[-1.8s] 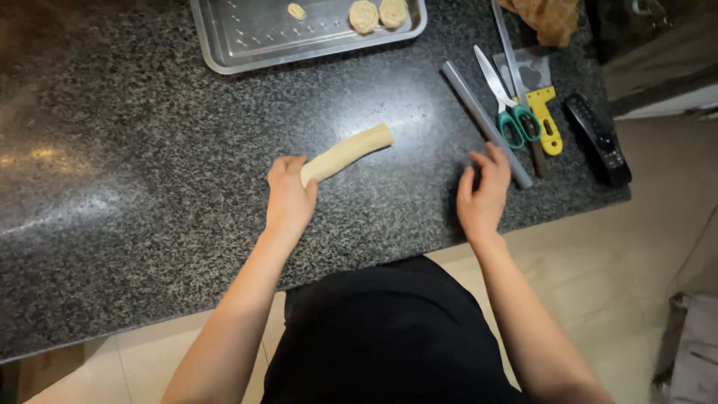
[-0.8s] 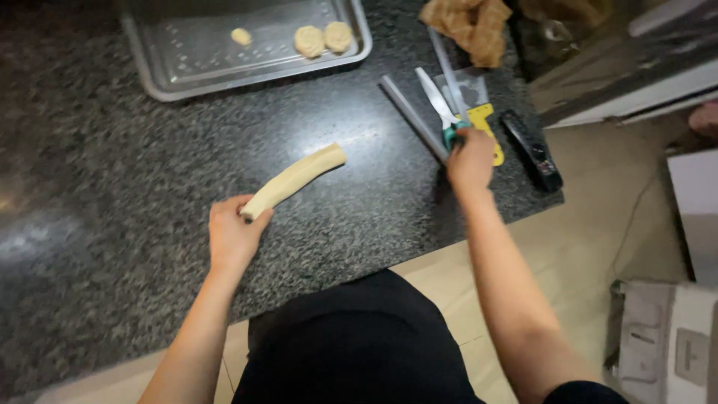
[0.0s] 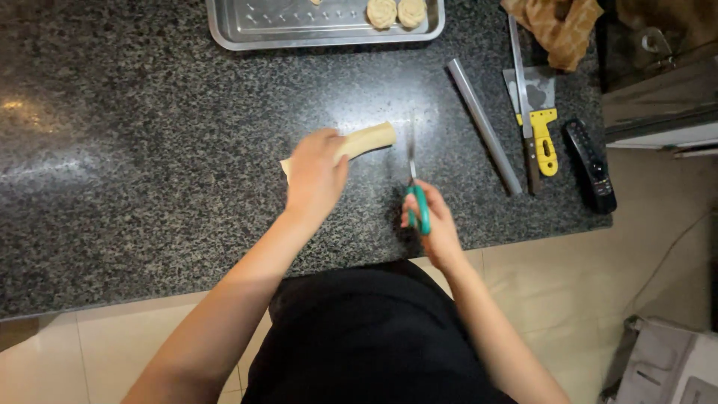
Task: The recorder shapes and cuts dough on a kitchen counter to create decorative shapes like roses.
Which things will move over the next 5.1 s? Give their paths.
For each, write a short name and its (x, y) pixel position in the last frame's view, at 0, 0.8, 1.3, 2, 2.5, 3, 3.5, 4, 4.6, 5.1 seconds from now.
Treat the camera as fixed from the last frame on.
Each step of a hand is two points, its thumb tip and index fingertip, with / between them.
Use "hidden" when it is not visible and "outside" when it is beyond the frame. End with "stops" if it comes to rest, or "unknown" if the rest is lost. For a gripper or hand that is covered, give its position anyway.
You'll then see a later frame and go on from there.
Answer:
rolled dough log: (343, 148) (357, 135) (357, 139) (316, 155) (310, 161) (343, 145) (345, 148) (348, 147) (345, 147) (335, 146)
green-handled scissors: (414, 183) (397, 196) (395, 183) (397, 185) (409, 193) (391, 197) (385, 186) (385, 188) (391, 193) (373, 191)
left hand: (343, 160)/(340, 139) (376, 146)/(373, 127) (378, 147)/(376, 130) (376, 148)/(371, 114) (369, 156)/(362, 129) (362, 148)/(355, 131) (364, 151)/(359, 134) (364, 153)/(360, 131) (355, 160)/(351, 134) (351, 154)/(343, 135)
right hand: (411, 199)/(411, 184) (396, 215)/(398, 196) (389, 203)/(397, 185) (392, 206)/(398, 189) (407, 213)/(408, 200) (391, 218)/(392, 199) (382, 204)/(386, 188) (382, 208)/(385, 191) (388, 210)/(392, 196) (373, 212)/(375, 193)

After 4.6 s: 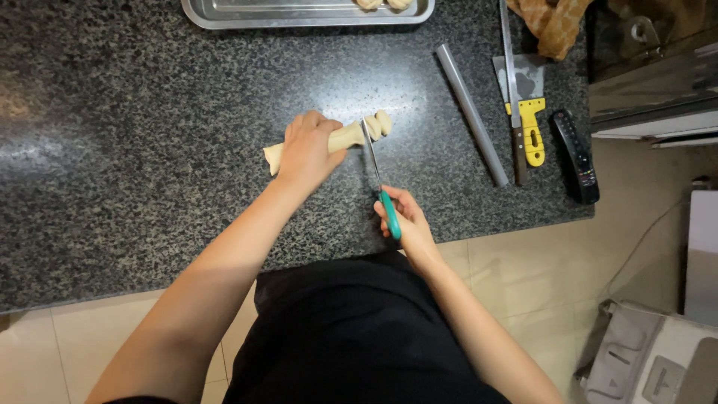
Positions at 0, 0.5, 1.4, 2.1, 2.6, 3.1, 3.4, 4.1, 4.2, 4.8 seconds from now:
rolled dough log: (333, 140) (322, 139) (323, 140) (322, 139) (309, 129) (306, 134) (308, 129) (299, 103) (296, 104) (278, 91)
green-handled scissors: (380, 187) (362, 186) (361, 181) (364, 183) (363, 183) (341, 176) (340, 170) (329, 149) (327, 143) (321, 124)
left hand: (343, 153)/(339, 126) (339, 147)/(331, 127) (339, 147)/(336, 125) (333, 158)/(322, 121) (316, 147)/(303, 122) (315, 147)/(307, 121) (317, 140)/(310, 115) (299, 115)/(289, 70) (293, 105)/(291, 77) (299, 82)/(294, 92)
right hand: (377, 205)/(380, 190) (362, 207)/(363, 187) (359, 202)/(360, 185) (362, 200)/(363, 186) (361, 200)/(360, 186) (336, 197)/(340, 178) (340, 189)/(340, 172) (331, 173)/(330, 149) (331, 169)/(330, 144) (323, 142)/(317, 135)

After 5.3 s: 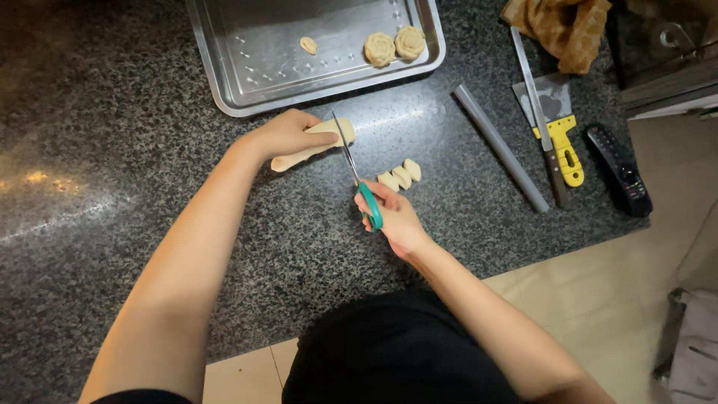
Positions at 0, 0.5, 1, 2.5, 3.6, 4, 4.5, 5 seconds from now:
rolled dough log: (312, 144) (301, 147) (309, 150) (299, 160) (302, 152) (288, 152) (274, 226) (274, 209)
green-handled scissors: (358, 180) (354, 187) (349, 181) (341, 195) (341, 187) (342, 189) (339, 229) (331, 246)
left hand: (334, 141)/(327, 144) (313, 142)/(310, 127) (323, 147)/(325, 143) (300, 161)/(290, 110) (306, 144)/(283, 98) (289, 142)/(263, 107) (256, 227)/(270, 213) (260, 208)/(268, 199)
right hand: (358, 200)/(355, 187) (358, 205)/(354, 192) (351, 197)/(346, 188) (341, 219)/(344, 196) (345, 207)/(340, 195) (345, 206)/(340, 199) (350, 246)/(341, 237) (342, 260)/(331, 254)

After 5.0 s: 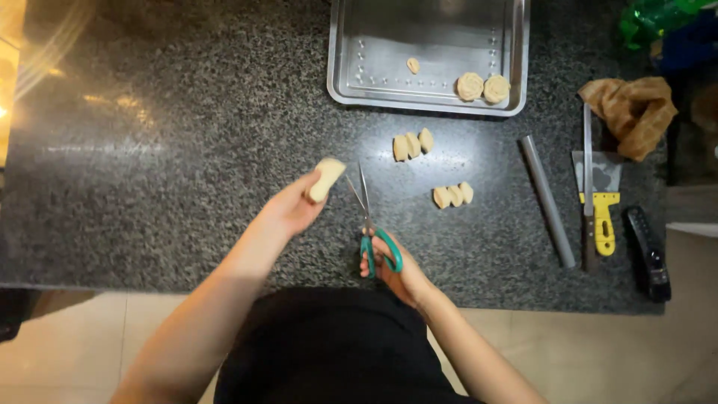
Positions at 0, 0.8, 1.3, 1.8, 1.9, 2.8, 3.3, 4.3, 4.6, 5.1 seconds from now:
rolled dough log: (325, 180) (353, 141) (355, 140) (355, 140) (354, 141) (343, 140) stops
green-handled scissors: (368, 224) (363, 170) (362, 167) (360, 169) (361, 172) (350, 179) (351, 173) stops
left hand: (315, 174)/(322, 170) (353, 136)/(353, 124) (353, 133)/(352, 122) (350, 132)/(351, 126) (352, 134)/(350, 127) (334, 132)/(330, 125) (336, 133)/(326, 123) (330, 128)/(332, 127) stops
right hand: (375, 239)/(364, 233) (365, 182)/(359, 179) (361, 180)/(360, 177) (358, 182)/(359, 179) (355, 186)/(358, 182) (347, 193)/(349, 187) (348, 186)/(349, 184) (347, 188)/(350, 185) (350, 185)/(350, 181) (345, 184)/(346, 180)

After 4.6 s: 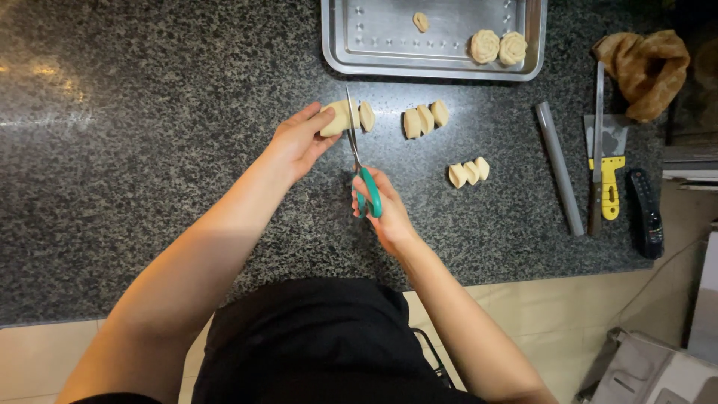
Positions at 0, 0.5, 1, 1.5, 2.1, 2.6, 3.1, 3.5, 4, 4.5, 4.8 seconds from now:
rolled dough log: (338, 118) (339, 118) (329, 118) (327, 114) (328, 116) (325, 116) (320, 121) (315, 127) (260, 113) (313, 90) (395, 45)
green-handled scissors: (358, 163) (354, 163) (354, 173) (346, 177) (341, 172) (339, 171) (338, 175) (336, 176) (339, 185) (352, 206) (352, 206)
left hand: (327, 112)/(320, 106) (328, 113)/(319, 106) (325, 113)/(314, 103) (318, 111)/(314, 106) (320, 116)/(318, 108) (321, 115)/(319, 106) (318, 119)/(320, 111) (312, 125)/(318, 115) (260, 108)/(262, 97) (314, 91)/(317, 78) (399, 43)/(398, 25)
right hand: (359, 181)/(355, 172) (354, 180)/(351, 172) (348, 190)/(352, 178) (339, 195)/(347, 175) (337, 187)/(339, 176) (335, 189)/(336, 177) (335, 195)/(336, 181) (333, 195)/(333, 181) (358, 214)/(356, 189) (489, 205)/(499, 196) (499, 192)/(519, 189)

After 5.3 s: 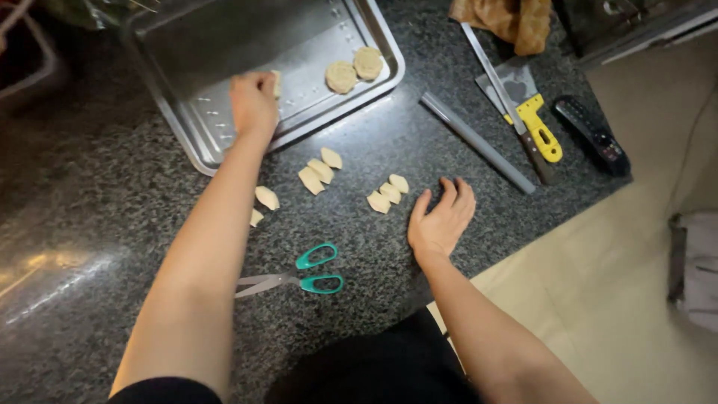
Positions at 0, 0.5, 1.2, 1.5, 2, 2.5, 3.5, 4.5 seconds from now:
green-handled scissors: (292, 278) (280, 279) (348, 248) stops
gray rolling pin: (478, 143) (478, 143) (478, 143) (478, 143) (478, 143) (478, 143) (478, 143) (388, 165)
small cut dough piece: (234, 216) (234, 216) (234, 216) (234, 216) (234, 216) (234, 216) (277, 307) (195, 338)
left hand: (271, 78)/(270, 78) (328, 251)/(310, 231) (387, 261)/(393, 236) (388, 222)/(385, 209) (394, 204)/(403, 193) (388, 193)/(371, 164) (269, 303)/(264, 287) (202, 339)/(186, 325)
right hand: (426, 193)/(445, 181) (419, 193)/(439, 180) (424, 198)/(445, 185) (424, 202)/(443, 186) (426, 201)/(443, 185) (429, 200)/(448, 184) (429, 205)/(446, 192) (401, 218)/(409, 201)

